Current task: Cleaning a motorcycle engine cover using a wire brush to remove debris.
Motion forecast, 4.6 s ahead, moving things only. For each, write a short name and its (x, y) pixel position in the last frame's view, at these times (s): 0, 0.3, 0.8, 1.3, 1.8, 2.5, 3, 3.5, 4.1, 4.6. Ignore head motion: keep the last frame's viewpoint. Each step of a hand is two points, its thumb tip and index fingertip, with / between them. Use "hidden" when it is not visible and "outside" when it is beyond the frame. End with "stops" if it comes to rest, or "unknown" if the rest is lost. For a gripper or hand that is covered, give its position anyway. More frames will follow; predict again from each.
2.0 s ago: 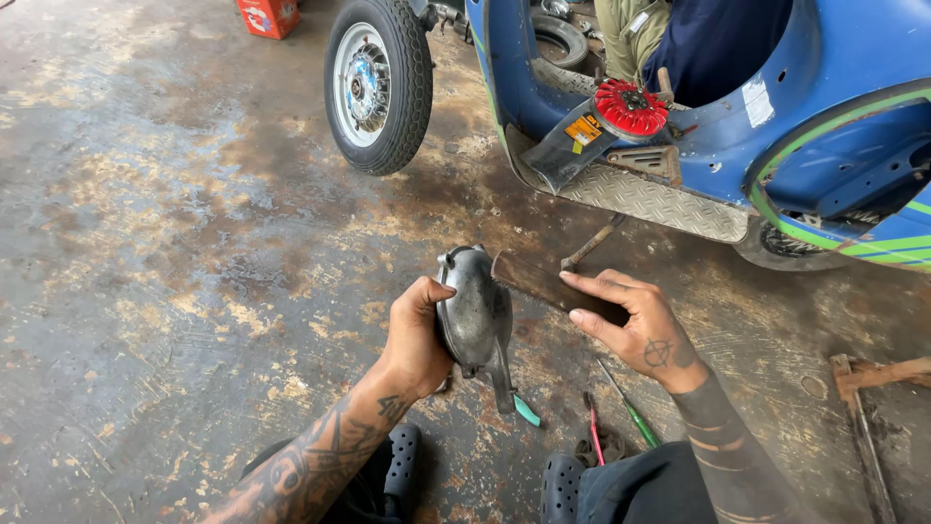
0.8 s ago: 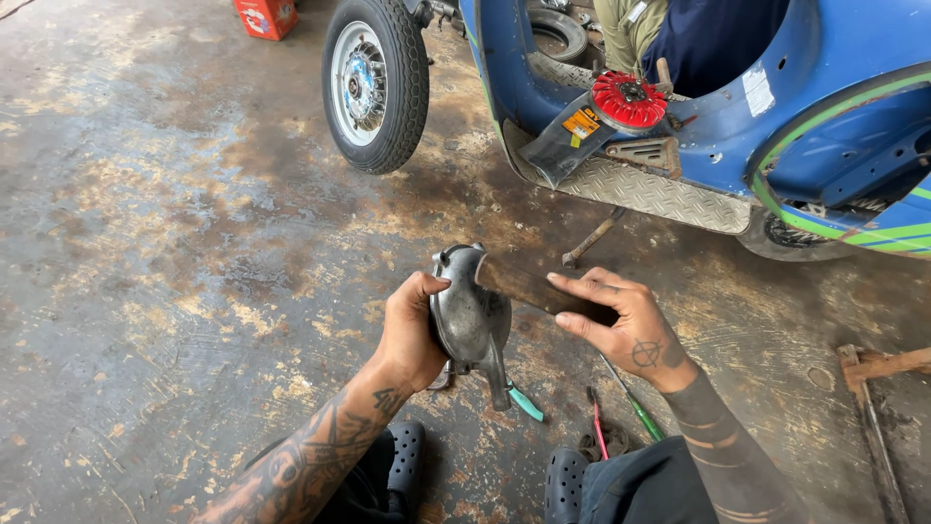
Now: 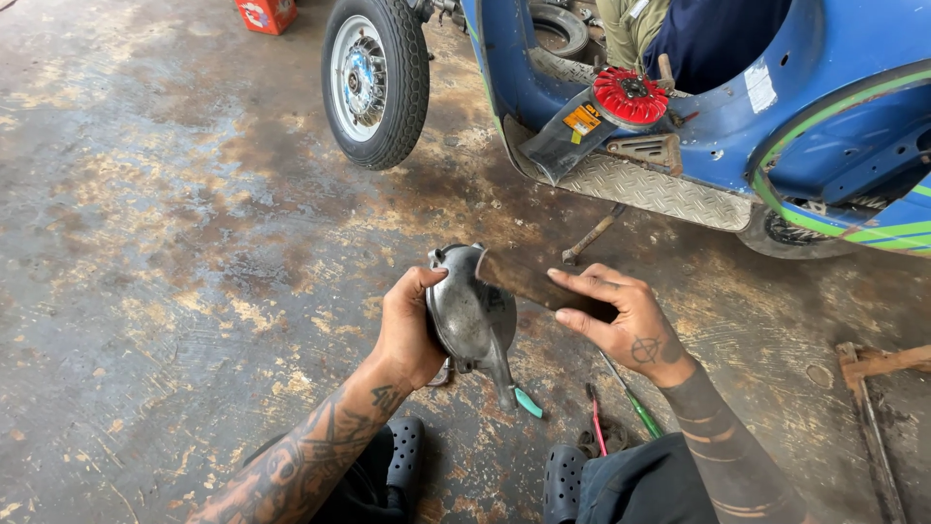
gray metal engine cover: (471, 310) (471, 308) (469, 307) (470, 301) (465, 301) (485, 316) (499, 323) (448, 282) stops
wooden-handled wire brush: (543, 288) (537, 293) (539, 286) (543, 284) (530, 310) (612, 233) (620, 222) (533, 290) (531, 282) (503, 318)
left hand: (439, 271)/(471, 273) (439, 269)/(469, 273) (436, 264)/(467, 268) (432, 263)/(465, 265) (428, 263)/(460, 264) (454, 291)/(480, 275) (454, 302)/(495, 279) (371, 241)/(435, 236) (374, 238)/(426, 234) (376, 235)/(432, 240)
right hand: (558, 316)/(549, 276) (554, 320)/(543, 280) (555, 314)/(546, 274) (556, 317)/(548, 275) (548, 334)/(538, 294) (616, 260)/(624, 222) (631, 265)/(637, 217) (541, 317)/(538, 285) (538, 308)/(537, 271) (511, 338)/(506, 297)

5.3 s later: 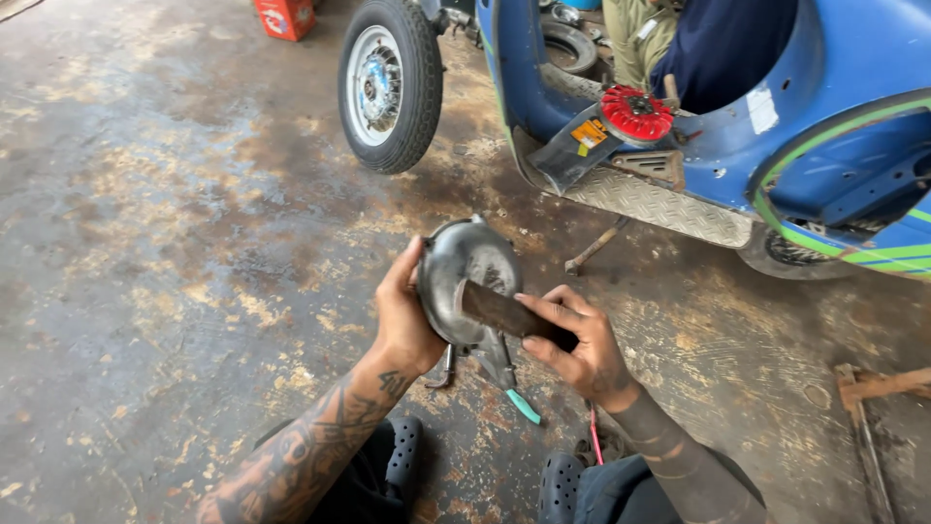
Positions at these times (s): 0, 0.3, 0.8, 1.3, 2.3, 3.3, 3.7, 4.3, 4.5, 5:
gray metal engine cover: (470, 285) (479, 299) (475, 299) (478, 298) (469, 293) (472, 299) (477, 300) (479, 301) (485, 306) (488, 314)
wooden-handled wire brush: (515, 317) (545, 283) (528, 304) (521, 309) (530, 297) (538, 293) (544, 289) (532, 308) (542, 292) (529, 306)
left hand: (414, 234)/(467, 240) (435, 239)/(476, 245) (440, 243)/(481, 251) (421, 235)/(482, 247) (402, 237)/(461, 245) (418, 240)/(469, 244) (427, 240)/(476, 247) (437, 242)/(486, 251) (442, 247)/(487, 254) (448, 249)/(492, 258)
right hand: (519, 344)/(515, 299) (550, 309)/(547, 271) (538, 326)/(531, 288) (526, 326)/(519, 284) (536, 323)/(532, 284) (548, 320)/(545, 278) (550, 315)/(548, 274) (541, 328)/(535, 289) (548, 316)/(545, 278) (531, 333)/(529, 287)

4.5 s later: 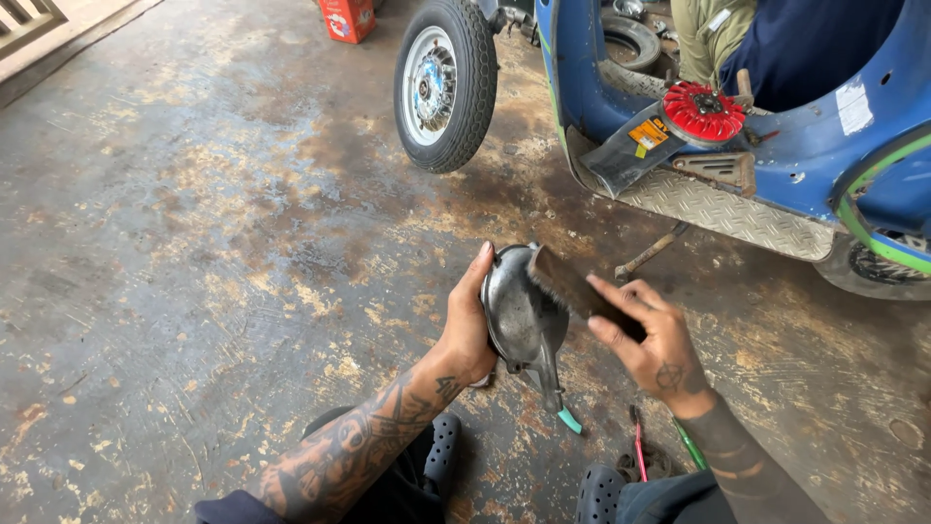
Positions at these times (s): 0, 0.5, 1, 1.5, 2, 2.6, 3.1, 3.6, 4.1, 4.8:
gray metal engine cover: (525, 307) (528, 316) (522, 312) (529, 311) (523, 312) (526, 308) (543, 284) (594, 425) (625, 442) (601, 447)
wooden-handled wire brush: (585, 295) (570, 310) (570, 301) (569, 304) (551, 329) (555, 328) (593, 251) (678, 398) outside (645, 459)
left hand: (484, 247)/(529, 256) (491, 250)/(534, 260) (479, 244)/(529, 254) (479, 245)/(530, 262) (465, 255)/(531, 273) (469, 242)/(528, 254) (497, 218)/(545, 224) (601, 367)/(604, 388) (637, 382)/(637, 379) (618, 370)/(621, 380)
right hand: (591, 320)/(588, 282) (572, 337)/(572, 290) (569, 325)/(572, 279) (573, 324)/(573, 283) (563, 352)/(552, 315) (554, 354)/(551, 307) (596, 275)/(598, 239) (689, 405)/(681, 369) outside/(748, 500) (624, 485)/(645, 438)

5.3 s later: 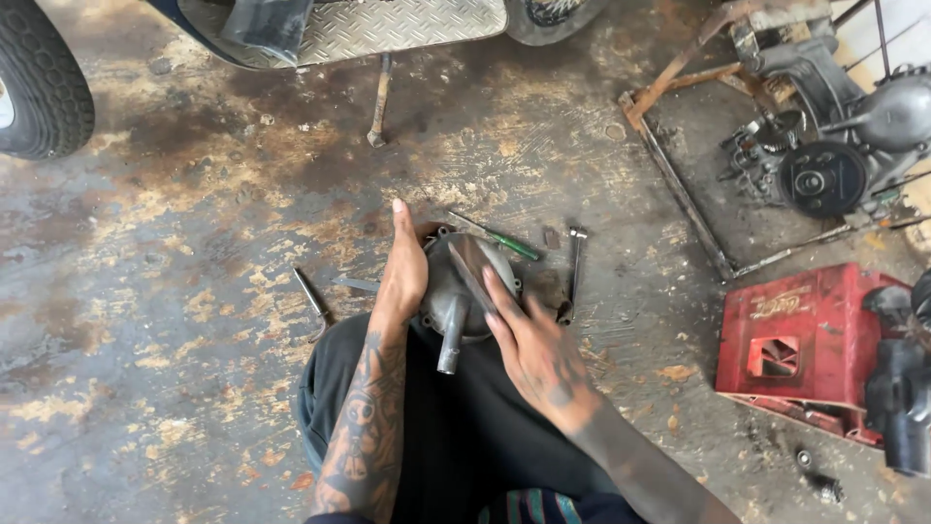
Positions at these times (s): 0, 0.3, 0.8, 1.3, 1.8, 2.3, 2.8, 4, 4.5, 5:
gray metal engine cover: (464, 291) (473, 289) (475, 280) (494, 272) (488, 249) (488, 249) (366, 261) (304, 314) (257, 295) (264, 276)
wooden-handled wire brush: (489, 291) (506, 263) (502, 243) (596, 330) (623, 292) (610, 264) (548, 154) (402, 197) (339, 278) (360, 221)
left hand: (398, 199)/(449, 224) (425, 198)/(469, 223) (416, 200)/(466, 215) (464, 208)/(489, 209) (414, 204)/(441, 186) (406, 211)/(431, 193) (288, 226)/(280, 210) (224, 286)/(249, 291) (222, 317)/(235, 296) (216, 308)/(230, 268)
right hand: (492, 319)/(480, 272) (506, 291)/(503, 244) (506, 271)/(503, 226) (597, 338)/(610, 295) (631, 298)/(640, 252) (619, 264)/(624, 221) (555, 188)/(555, 122) (425, 216)/(392, 166) (354, 287)/(312, 245) (374, 230)/(341, 195)

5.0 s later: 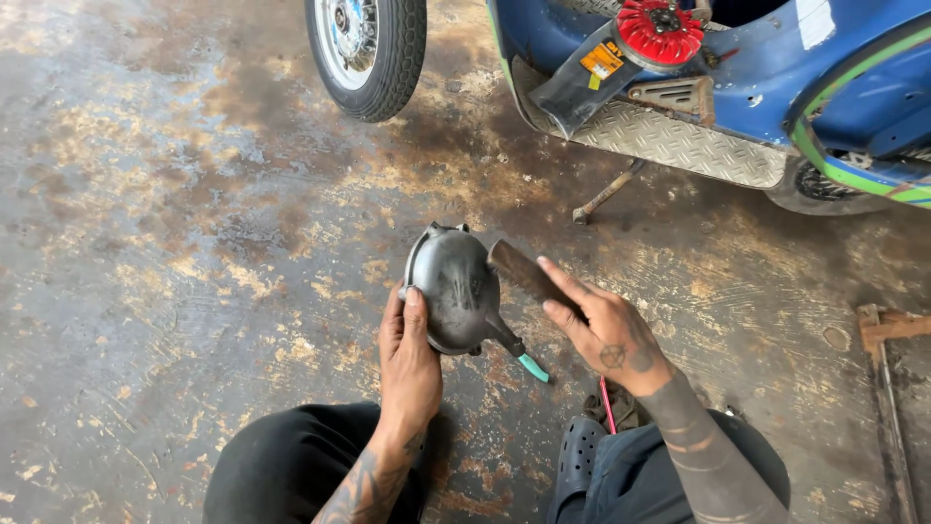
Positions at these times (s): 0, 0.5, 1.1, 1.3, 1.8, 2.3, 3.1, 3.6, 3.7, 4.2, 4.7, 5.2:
gray metal engine cover: (454, 291) (471, 306) (499, 312) (499, 314) (500, 323) (487, 330) (482, 332) (492, 341) (494, 340) (480, 332) (476, 324) (469, 335)
wooden-handled wire brush: (541, 287) (518, 319) (560, 294) (549, 299) (526, 330) (587, 268) (664, 291) (534, 324) (519, 341) (497, 364) (506, 345) (513, 326)
left hand: (414, 297)/(435, 270) (411, 281)/(454, 274) (443, 269)/(486, 272) (447, 266)/(493, 270) (454, 276)/(504, 281) (412, 288)/(475, 287) (408, 299)/(472, 293) (446, 303)/(493, 303) (448, 305)/(494, 306) (440, 304)/(485, 304) (436, 304)/(470, 298) (432, 309)/(467, 299)
right hand: (549, 302)/(539, 258) (531, 339)/(515, 295) (569, 309)/(560, 273) (560, 312)/(545, 278) (532, 340)/(515, 306) (599, 287)/(595, 243) (658, 310)/(668, 277) (540, 343)/(534, 308) (532, 348)/(519, 317) (506, 371)/(493, 339) (505, 359)/(496, 322) (510, 339)/(503, 300)

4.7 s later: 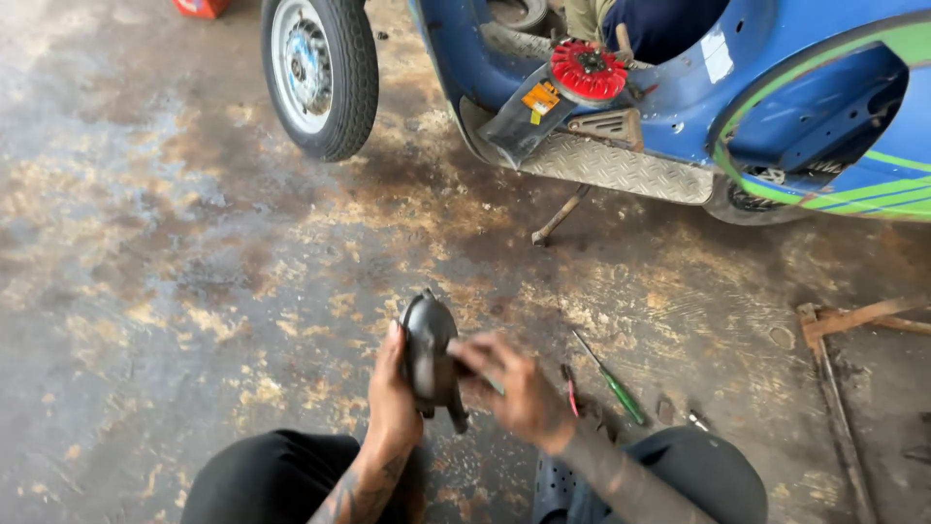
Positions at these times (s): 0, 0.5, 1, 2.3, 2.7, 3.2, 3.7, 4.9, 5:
gray metal engine cover: (431, 352) (425, 363) (432, 361) (432, 357) (446, 345) (440, 385) (427, 363) (437, 368) (450, 370)
wooden-handled wire brush: (460, 370) (466, 350) (469, 348) (465, 356) (498, 308) (669, 271) (585, 319) (510, 309) (551, 293)
left hand: (389, 335)/(425, 327) (385, 340)/(421, 328) (390, 341)/(428, 330) (394, 336)/(441, 337) (390, 292)/(437, 292) (338, 346)/(411, 345) (342, 335)/(395, 333) (381, 320)/(423, 316) (369, 329)/(418, 323)
right hand: (460, 384)/(449, 348) (465, 364)/(453, 326) (467, 362)/(457, 328) (463, 372)/(453, 335) (496, 302)/(498, 281) (705, 265)/(695, 257) (599, 311)/(581, 279) (511, 323)/(501, 290) (555, 299)/(550, 267)

